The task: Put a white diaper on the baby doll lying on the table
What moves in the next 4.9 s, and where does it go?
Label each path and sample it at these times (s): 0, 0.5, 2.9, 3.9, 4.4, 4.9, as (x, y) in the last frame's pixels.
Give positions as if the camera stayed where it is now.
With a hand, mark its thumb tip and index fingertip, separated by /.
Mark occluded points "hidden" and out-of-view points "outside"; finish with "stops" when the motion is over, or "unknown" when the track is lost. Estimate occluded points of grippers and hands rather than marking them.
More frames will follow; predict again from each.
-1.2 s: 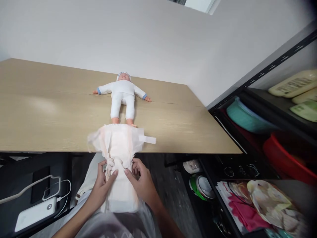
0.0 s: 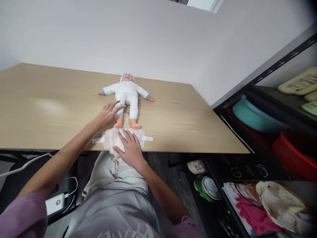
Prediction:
white diaper: (122, 149) (122, 147) (125, 118) (125, 117) (127, 102) (126, 107)
left hand: (115, 116)/(124, 108) (130, 122)/(134, 123) (113, 126)/(117, 116) (118, 125)/(117, 122) (122, 89)/(119, 94) (121, 96)/(117, 100)
right hand: (113, 147)/(118, 133) (113, 148)/(118, 133) (137, 119)/(133, 117) (136, 127)/(131, 122) (133, 91)/(134, 98) unknown

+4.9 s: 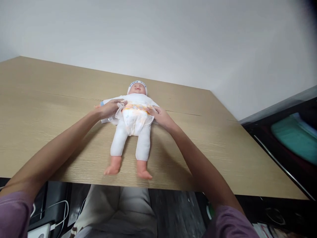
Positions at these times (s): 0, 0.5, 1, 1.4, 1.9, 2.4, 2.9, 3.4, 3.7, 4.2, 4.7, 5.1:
left hand: (130, 105)/(124, 108) (153, 111)/(151, 105) (153, 121)/(149, 112) (150, 123)/(149, 110) (149, 123)/(148, 108) (128, 105)/(122, 107) (116, 106)/(111, 110) (111, 113)/(105, 118) (128, 107)/(121, 113) (127, 104)/(124, 107) (124, 105)/(124, 106) (130, 138)/(122, 136)

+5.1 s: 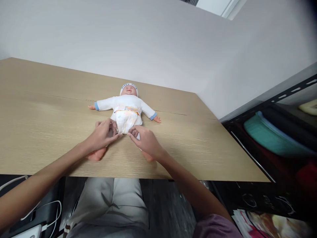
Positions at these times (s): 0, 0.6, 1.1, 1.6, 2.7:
left hand: (122, 134)/(115, 133) (123, 131)/(120, 130) (123, 130)/(116, 127) (124, 130)/(118, 126) (123, 127)/(120, 126)

